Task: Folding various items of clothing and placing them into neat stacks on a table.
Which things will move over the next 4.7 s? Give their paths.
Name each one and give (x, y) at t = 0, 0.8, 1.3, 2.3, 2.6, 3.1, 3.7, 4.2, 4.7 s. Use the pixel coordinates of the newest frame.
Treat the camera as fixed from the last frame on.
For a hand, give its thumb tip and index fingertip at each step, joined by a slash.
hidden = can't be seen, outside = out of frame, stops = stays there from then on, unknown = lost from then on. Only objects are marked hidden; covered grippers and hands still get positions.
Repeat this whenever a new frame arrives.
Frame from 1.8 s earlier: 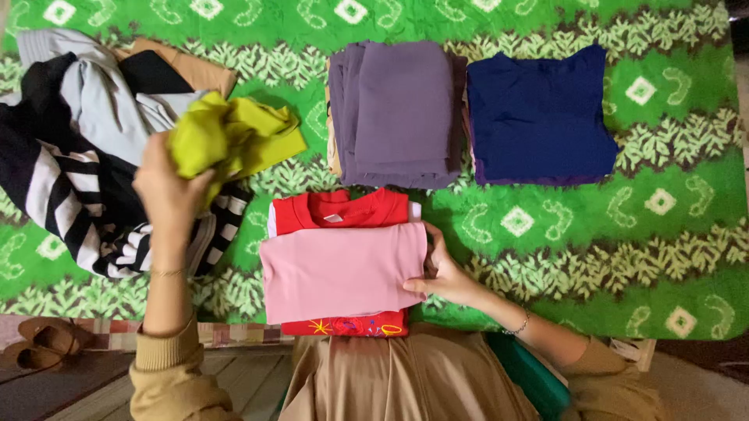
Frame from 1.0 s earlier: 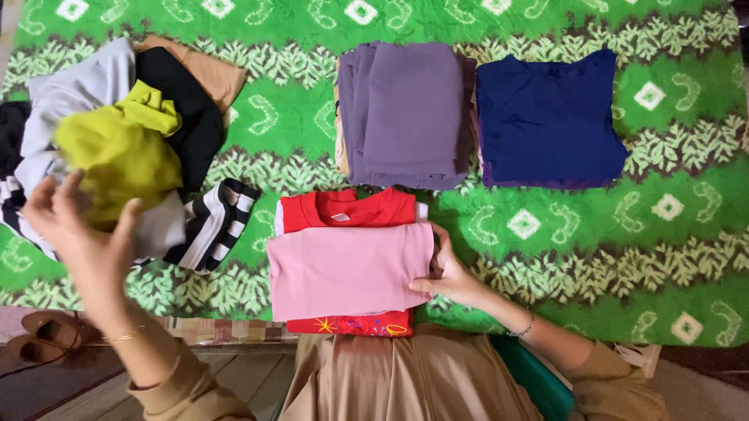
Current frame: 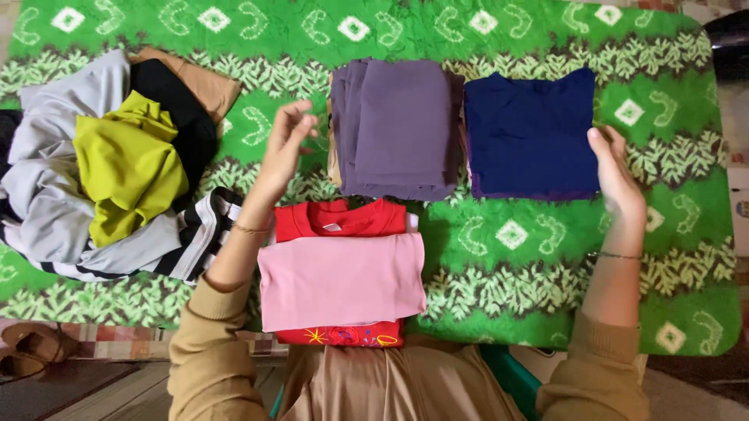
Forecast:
folded stack with navy top: (531, 134) (533, 129) (541, 130) (590, 139) stops
folded stack with mauve top: (396, 129) (396, 129) (396, 129) (396, 129) (396, 129) (391, 120) (456, 109) (454, 118) (454, 130)
left hand: (309, 121)/(310, 106) (320, 144)/(320, 126) (325, 145)/(325, 129) (316, 133)/(321, 124) (317, 112)/(320, 122) (360, 113)/(348, 118) (425, 118)/(411, 112) (428, 131)/(413, 116) (382, 151)/(372, 102)
right hand: (597, 131)/(602, 127) (585, 144)/(578, 133) (595, 144)/(586, 135) (668, 117)/(705, 100) (485, 127)/(482, 112) (421, 97)/(437, 102) (488, 84)/(499, 73) (477, 94)/(502, 93) (455, 148)/(478, 89)

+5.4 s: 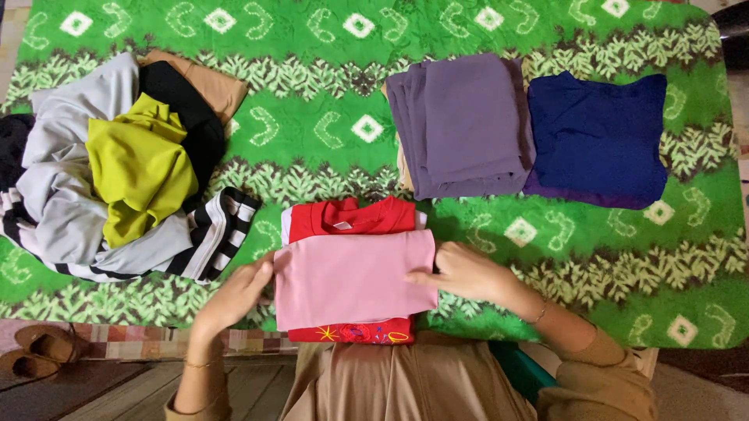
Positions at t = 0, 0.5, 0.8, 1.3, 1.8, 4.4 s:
folded pink and red stack: (353, 271) (345, 275) (334, 259) (316, 139) (315, 127) (324, 115)
left hand: (272, 259)/(287, 255) (304, 285)/(299, 255) (297, 280)/(289, 239) (276, 131)/(273, 133) (284, 124)/(273, 116) (6, 185)/(9, 173)
right hand: (414, 281)/(426, 277) (402, 296)/(400, 275) (395, 288)/(387, 258) (353, 151)/(394, 109) (344, 164)/(382, 101) (333, 197)/(322, 154)

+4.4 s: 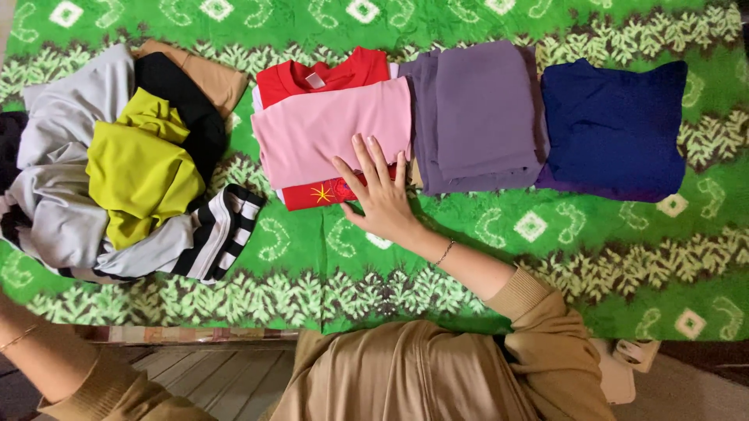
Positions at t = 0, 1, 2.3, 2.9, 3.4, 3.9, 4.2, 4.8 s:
lime green garment: (143, 167) (225, 180) (431, 241) (412, 238) (490, 208) (474, 209) (435, 210) (398, 201)
left hand: (2, 186)/(5, 172) (190, 180)/(137, 133) (347, 249)/(357, 234) (387, 221)/(405, 211) (390, 211)/(395, 193) (359, 193)/(346, 181) (352, 184)/(335, 166) (311, 184)/(302, 181)
right hand: (342, 198)/(332, 156) (408, 338)/(411, 342) (541, 282)/(535, 280) (430, 236)/(429, 225) (553, 178)/(548, 167) (604, 194)/(608, 167) (544, 218)/(548, 210) (420, 244)/(419, 243)

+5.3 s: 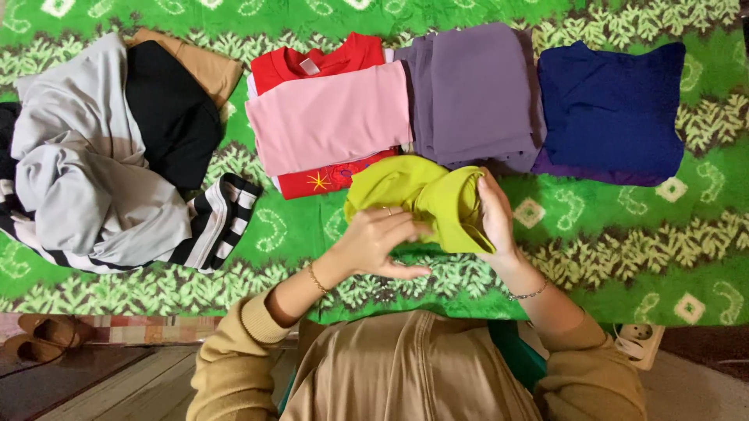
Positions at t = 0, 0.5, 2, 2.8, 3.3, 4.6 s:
lime green garment: (424, 201) (404, 198) (412, 208) (375, 215) (302, 204) (385, 201)
left hand: (429, 276)/(417, 238) (421, 238)/(419, 200) (393, 219)/(400, 200) (316, 189)/(295, 172) (212, 150)/(212, 151) (134, 141)/(152, 139)
right hand: (479, 185)/(467, 169) (434, 217)/(439, 187) (415, 255)/(418, 254) (417, 314)/(388, 239) (417, 319)/(417, 314) (591, 180)/(596, 161)

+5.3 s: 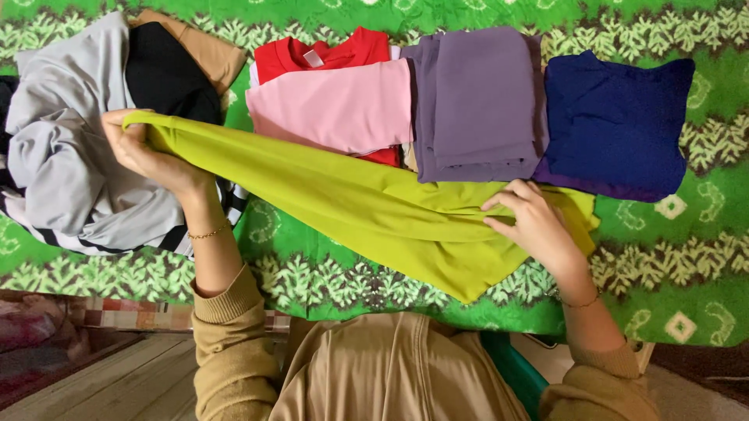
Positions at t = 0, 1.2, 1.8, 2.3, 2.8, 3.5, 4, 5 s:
lime green garment: (392, 214) (407, 200) (424, 183) (515, 244) (450, 240) (446, 242) (441, 241) (387, 200)
left hand: (133, 129)/(149, 128) (77, 138)/(102, 135) (122, 136)/(138, 132) (346, 287)/(352, 287) (403, 241)/(406, 228) (420, 232)/(424, 217) (413, 231)/(418, 212) (290, 147)/(286, 138)
right hand: (488, 220)/(489, 208) (717, 190)/(718, 183) unknown

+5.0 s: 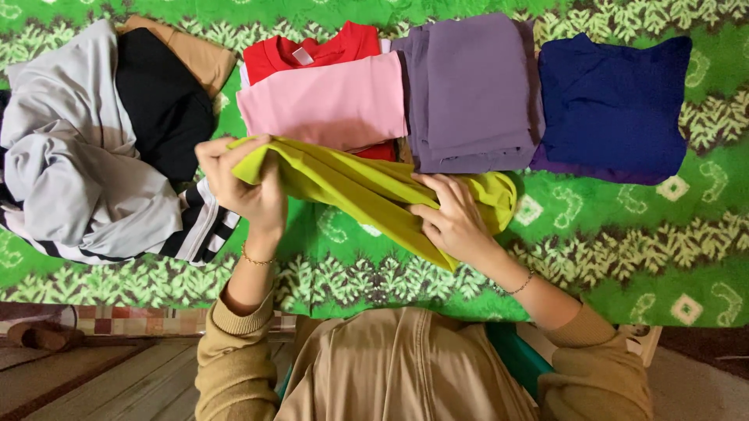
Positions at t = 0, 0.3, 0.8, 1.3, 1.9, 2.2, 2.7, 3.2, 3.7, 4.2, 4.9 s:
lime green garment: (374, 193) (340, 185) (310, 182) (336, 181) (379, 188) (407, 205) (424, 253) (421, 248) (411, 270) (347, 225) (423, 304)
left hand: (269, 145)/(263, 136) (218, 138)/(208, 131) (186, 139)/(167, 130) (190, 121)/(187, 114) (244, 131)/(238, 118) (245, 183)/(220, 150) (294, 247)/(298, 228) (374, 256)/(374, 243) (360, 262)/(361, 257) (181, 328)/(189, 314) (309, 329)/(315, 325)
right hand: (423, 213)/(410, 208) (427, 210)/(412, 204) (420, 221)/(429, 201) (513, 205)/(501, 205) (539, 211)/(549, 214) (566, 236)/(589, 225) (567, 259)/(583, 262) (485, 266)/(485, 227) (480, 279)/(455, 249) (520, 237)/(516, 173) (537, 329)/(544, 316)

